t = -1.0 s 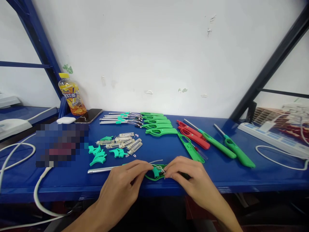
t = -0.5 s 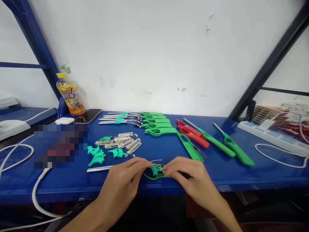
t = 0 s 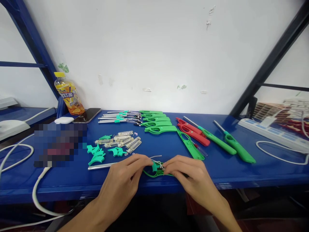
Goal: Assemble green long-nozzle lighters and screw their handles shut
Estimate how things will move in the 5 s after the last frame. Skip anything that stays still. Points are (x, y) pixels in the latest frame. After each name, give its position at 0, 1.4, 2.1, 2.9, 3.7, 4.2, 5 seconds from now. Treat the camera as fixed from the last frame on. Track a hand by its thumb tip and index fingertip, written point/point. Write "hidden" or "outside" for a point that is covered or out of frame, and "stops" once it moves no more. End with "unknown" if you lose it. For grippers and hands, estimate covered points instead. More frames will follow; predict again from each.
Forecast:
left hand: (143, 163)/(154, 165) (149, 169)/(157, 164) (151, 172)/(159, 165) (128, 163)/(139, 166) (117, 173)/(141, 169) (116, 173)/(139, 169) (122, 166)/(137, 160)
right hand: (169, 169)/(163, 176) (167, 170)/(163, 174) (167, 171)/(164, 172) (167, 169)/(166, 174) (168, 169)/(168, 174) stops

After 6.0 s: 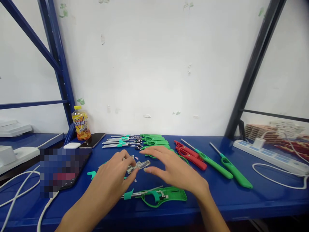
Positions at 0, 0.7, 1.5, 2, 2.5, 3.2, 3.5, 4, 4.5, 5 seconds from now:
clear plastic gas tank: (142, 166) (152, 162) (151, 160) (151, 162) (151, 165) (151, 155) (151, 155) (149, 156) stops
left hand: (132, 166)/(133, 168) (131, 176)/(136, 178) (133, 176)/(135, 181) (135, 174)/(136, 179) (138, 167)/(139, 173) (137, 157)/(145, 156) (137, 157)/(145, 155) (137, 155)/(144, 154) stops
right hand: (146, 171)/(140, 155) (153, 163)/(145, 156) (153, 164)/(146, 158) (153, 165)/(146, 164) (152, 166)/(147, 166) (150, 158)/(143, 152) (150, 159)/(141, 152) (149, 160)/(140, 152) stops

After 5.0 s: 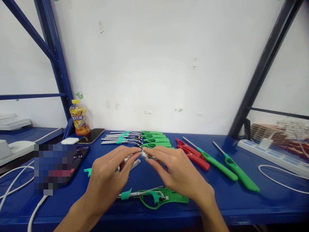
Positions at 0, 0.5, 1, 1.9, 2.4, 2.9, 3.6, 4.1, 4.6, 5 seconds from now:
clear plastic gas tank: (148, 156) (149, 156) (149, 156) (152, 161) (153, 163) (153, 164) (154, 166) stops
left hand: (136, 153)/(141, 153) (137, 152)/(139, 152) (135, 153)/(141, 153) (134, 157)/(148, 157) (134, 160)/(149, 160) (134, 161)/(149, 163) (135, 161)/(150, 162) stops
right hand: (148, 161)/(139, 151) (148, 161)/(140, 150) (147, 161)/(140, 150) (147, 164)/(139, 157) (148, 166)/(141, 167) (149, 169)/(142, 169) (150, 169)/(155, 177) stops

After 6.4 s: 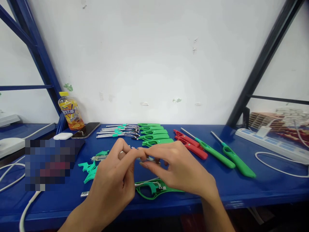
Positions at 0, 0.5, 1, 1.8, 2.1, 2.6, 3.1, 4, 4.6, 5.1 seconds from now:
left hand: (131, 154)/(145, 157) (132, 155)/(145, 157) (132, 156)/(144, 158) (135, 151)/(144, 153) (135, 151)/(143, 152) (137, 151)/(143, 154) (136, 151)/(144, 155) (138, 153)/(145, 155) (139, 153)/(144, 155) (142, 153)/(145, 154)
right hand: (143, 163)/(144, 167) (143, 162)/(144, 165) (143, 161)/(142, 163) (145, 158)/(141, 155) (146, 159)/(140, 151) (146, 160)/(139, 154) (146, 159)/(140, 153) (147, 157)/(140, 155) (146, 156)/(141, 155) (147, 154)/(142, 156)

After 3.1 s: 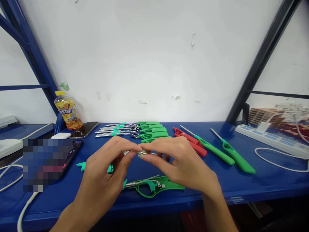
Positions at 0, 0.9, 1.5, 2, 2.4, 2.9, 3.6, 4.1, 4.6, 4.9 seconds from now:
clear plastic gas tank: (146, 153) (146, 153) (146, 154) (146, 153) (147, 152) (149, 150) (161, 158) (161, 160) (162, 160) (166, 167)
left hand: (133, 150)/(141, 154) (135, 152)/(142, 154) (136, 152)/(141, 153) (139, 152)/(142, 153) (139, 153)/(144, 151) (141, 151)/(144, 147) (154, 172)/(157, 178) (153, 166)/(157, 170) (155, 172)/(158, 176) (155, 175)/(159, 180)
right hand: (143, 158)/(137, 152) (144, 156)/(137, 153) (143, 155)/(139, 154) (144, 153)/(139, 155) (145, 151)/(142, 153) (149, 148)/(145, 152) (161, 155)/(155, 158) (159, 158)/(153, 161) (161, 157)/(155, 160) (164, 165)/(157, 165)

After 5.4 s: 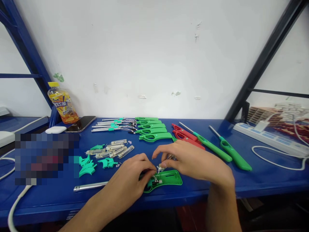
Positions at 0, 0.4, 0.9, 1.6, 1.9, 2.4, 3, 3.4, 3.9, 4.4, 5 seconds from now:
clear plastic gas tank: (164, 164) (163, 163) (162, 162) (161, 160) (161, 160) (161, 160) (161, 159) (161, 160) (161, 159) (160, 159) (158, 160)
left hand: (153, 169)/(157, 179) (151, 166)/(156, 174) (150, 164)/(157, 172) (150, 163)/(155, 171) (150, 163)/(155, 169) (150, 163)/(154, 170) (150, 162)/(155, 169) (150, 162)/(155, 169) (150, 163)/(155, 169) (150, 162)/(154, 170) (150, 161)/(154, 166)
right hand: (162, 164)/(153, 162) (161, 164)/(153, 162) (160, 159)/(152, 159) (160, 158)/(151, 158) (160, 158)/(151, 159) (160, 157)/(152, 159) (160, 155)/(152, 157) (160, 157)/(151, 159) (160, 155)/(152, 158) (160, 156)/(153, 159) (156, 154)/(150, 158)

